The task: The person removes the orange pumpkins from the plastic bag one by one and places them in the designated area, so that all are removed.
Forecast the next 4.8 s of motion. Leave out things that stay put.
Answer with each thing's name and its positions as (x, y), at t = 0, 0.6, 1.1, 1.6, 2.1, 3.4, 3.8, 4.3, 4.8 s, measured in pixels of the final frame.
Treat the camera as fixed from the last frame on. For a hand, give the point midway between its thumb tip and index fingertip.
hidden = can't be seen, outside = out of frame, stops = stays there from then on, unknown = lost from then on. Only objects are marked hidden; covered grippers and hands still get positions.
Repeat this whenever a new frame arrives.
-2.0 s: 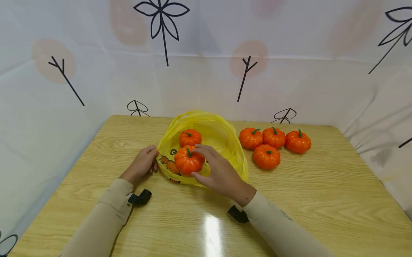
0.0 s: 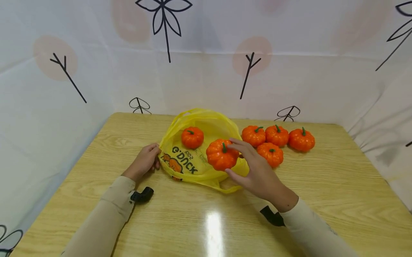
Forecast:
small orange pumpkin: (222, 155) (236, 152) (249, 153) (256, 148) (270, 141) (296, 141) (297, 144) (297, 148) (297, 152)
right hand: (233, 160) (247, 158) (260, 158) (268, 153) (281, 145) (304, 141) (306, 143) (307, 145) (305, 150)

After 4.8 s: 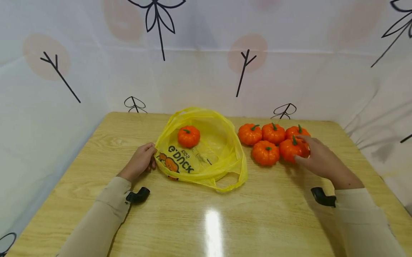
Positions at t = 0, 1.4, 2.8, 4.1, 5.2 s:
right hand: (301, 147) (301, 151) (271, 146) (235, 142) (210, 134)

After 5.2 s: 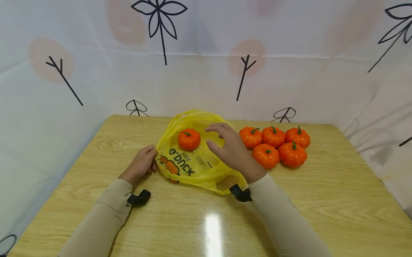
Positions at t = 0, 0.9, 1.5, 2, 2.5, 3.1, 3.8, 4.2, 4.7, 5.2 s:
small orange pumpkin: (189, 140) (189, 140) (189, 140) (189, 141) (189, 143) (187, 147) (197, 152) (204, 155) (215, 161) (225, 166)
right hand: (211, 137) (193, 136) (192, 139) (193, 141) (194, 144) (193, 149) (204, 155) (212, 159) (223, 165) (235, 172)

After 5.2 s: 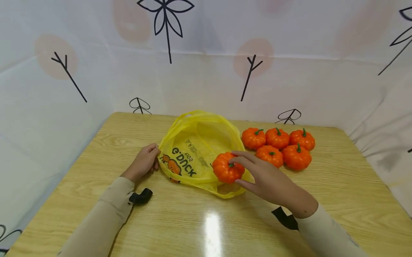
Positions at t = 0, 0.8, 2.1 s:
small orange pumpkin: (229, 168) (253, 172) (272, 180)
right hand: (239, 174) (262, 177) (280, 185)

